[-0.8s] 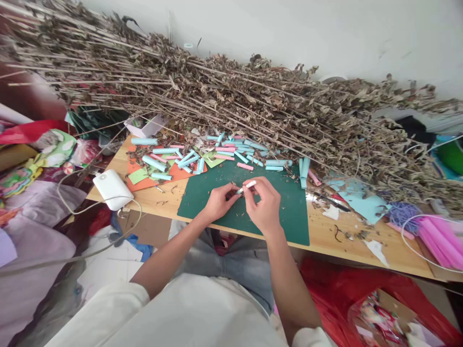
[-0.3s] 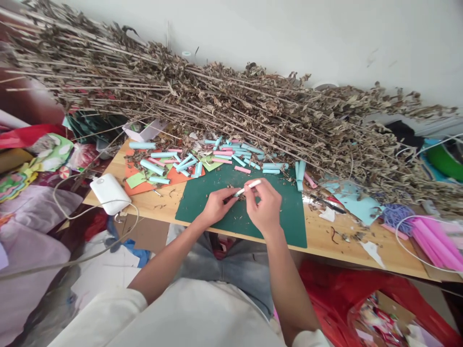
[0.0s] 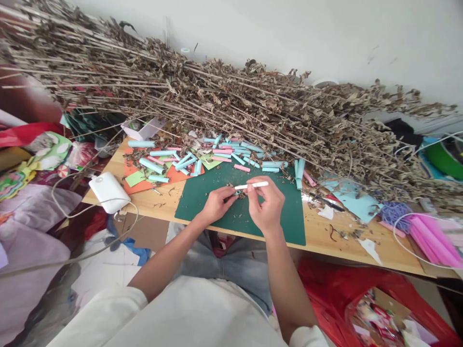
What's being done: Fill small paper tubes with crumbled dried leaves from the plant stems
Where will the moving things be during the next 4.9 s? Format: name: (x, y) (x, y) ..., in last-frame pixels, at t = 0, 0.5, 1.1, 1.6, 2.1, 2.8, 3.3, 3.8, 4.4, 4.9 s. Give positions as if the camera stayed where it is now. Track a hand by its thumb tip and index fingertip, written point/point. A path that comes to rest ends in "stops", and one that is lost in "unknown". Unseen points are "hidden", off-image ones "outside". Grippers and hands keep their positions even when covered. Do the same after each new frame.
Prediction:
thin white stick: (251, 186) (250, 188) (260, 192) (247, 190) (259, 182) (260, 187) stops
right hand: (251, 188)/(248, 186) (251, 191)/(248, 188) (258, 193)/(255, 191) (246, 190)/(244, 190) (257, 182)/(253, 183) (246, 198)/(246, 195) (243, 196)/(240, 196) (245, 195)/(241, 195) (249, 194)/(244, 193) (241, 192)/(237, 191)

